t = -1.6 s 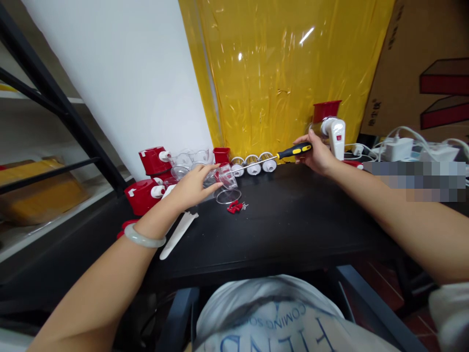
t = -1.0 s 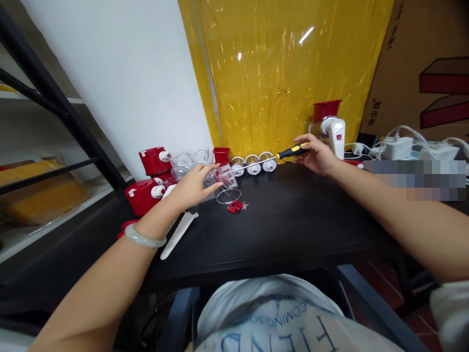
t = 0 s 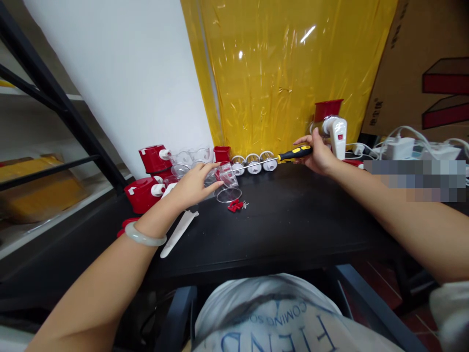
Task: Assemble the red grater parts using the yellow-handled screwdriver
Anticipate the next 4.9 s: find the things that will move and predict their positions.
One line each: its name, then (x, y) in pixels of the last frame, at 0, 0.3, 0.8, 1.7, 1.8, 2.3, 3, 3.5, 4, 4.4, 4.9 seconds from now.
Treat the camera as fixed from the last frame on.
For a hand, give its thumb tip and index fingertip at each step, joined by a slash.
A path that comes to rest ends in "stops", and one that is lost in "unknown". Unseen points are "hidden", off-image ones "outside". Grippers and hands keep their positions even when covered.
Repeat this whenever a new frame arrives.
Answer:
right hand: (311, 125)/(298, 144) (293, 139)/(298, 144) (304, 134)/(301, 141) (296, 138)/(299, 142) (297, 145)/(301, 140) (295, 141)/(300, 142) (297, 148)/(300, 139) (294, 139)/(299, 141) (302, 132)/(298, 141) (297, 148)/(299, 141) (299, 147)/(300, 140)

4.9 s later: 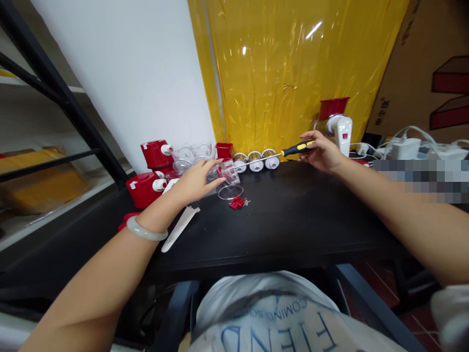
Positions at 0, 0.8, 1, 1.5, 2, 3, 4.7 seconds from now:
right hand: (303, 145)/(304, 138) (303, 136)/(305, 138) (302, 131)/(299, 145) (303, 139)/(303, 140) (298, 139)/(304, 136) (304, 133)/(305, 136) (301, 136)/(299, 145)

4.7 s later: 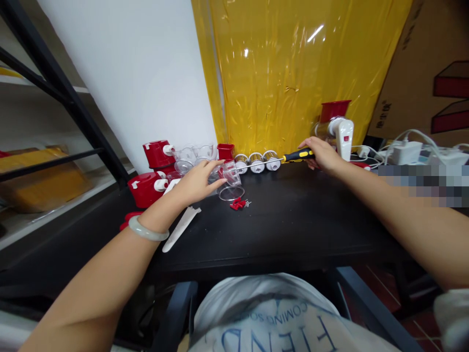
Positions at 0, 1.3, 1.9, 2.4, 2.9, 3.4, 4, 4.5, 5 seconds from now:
right hand: (302, 138)/(301, 147) (307, 135)/(304, 143) (300, 150)/(305, 140) (300, 138)/(303, 145) (305, 139)/(307, 141) (302, 149)/(305, 140) (304, 152)/(305, 141) (300, 139)/(300, 148) (302, 140)/(303, 145)

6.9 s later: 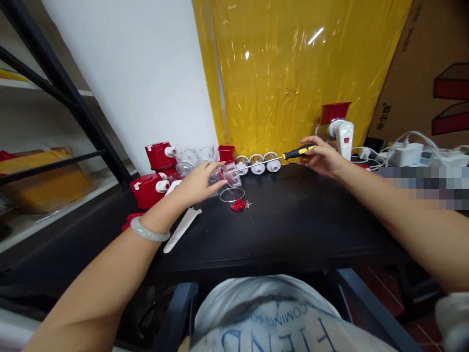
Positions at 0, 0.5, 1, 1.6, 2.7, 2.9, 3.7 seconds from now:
left hand: (227, 181)/(226, 165) (227, 181)/(225, 163) (225, 181)/(239, 171) (224, 180)/(237, 174) (218, 184)/(237, 178) stops
right hand: (301, 151)/(304, 143) (299, 148)/(304, 145) (299, 139)/(301, 150) (307, 132)/(310, 143) (300, 146)/(302, 146) (303, 150)/(303, 147) (304, 136)/(305, 147)

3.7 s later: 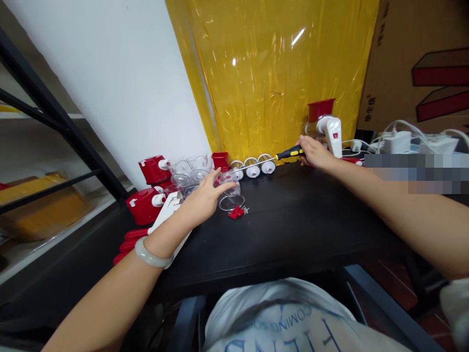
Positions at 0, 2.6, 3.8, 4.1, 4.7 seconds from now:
left hand: (214, 194)/(234, 185) (217, 194)/(236, 186) (216, 188)/(228, 184) (217, 187)/(228, 183) (218, 188)/(225, 169)
right hand: (294, 137)/(296, 147) (294, 138)/(297, 147) (292, 144)/(299, 134) (289, 140)/(295, 142) (288, 146)/(295, 144)

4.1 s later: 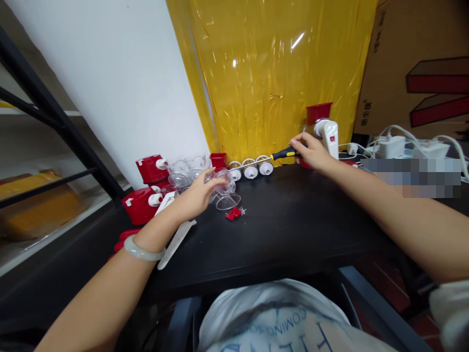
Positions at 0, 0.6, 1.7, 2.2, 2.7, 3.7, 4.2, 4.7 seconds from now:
yellow and black screwdriver: (272, 157) (272, 157) (271, 163) (274, 165) (276, 168) (279, 175) (276, 173) (274, 173)
clear plastic grater housing: (222, 188) (223, 187) (221, 187) (219, 186) (213, 183) (217, 183) (217, 185) (218, 189)
left hand: (215, 188)/(226, 184) (216, 189)/(223, 170) (217, 190)/(212, 166) (217, 192)/(209, 169) (214, 194)/(211, 167) (220, 195)/(214, 167) (222, 189)/(208, 170) (231, 205)/(230, 197)
right hand: (287, 142)/(293, 145) (286, 148)/(293, 146) (285, 151)/(288, 157) (290, 156)/(288, 160) unknown

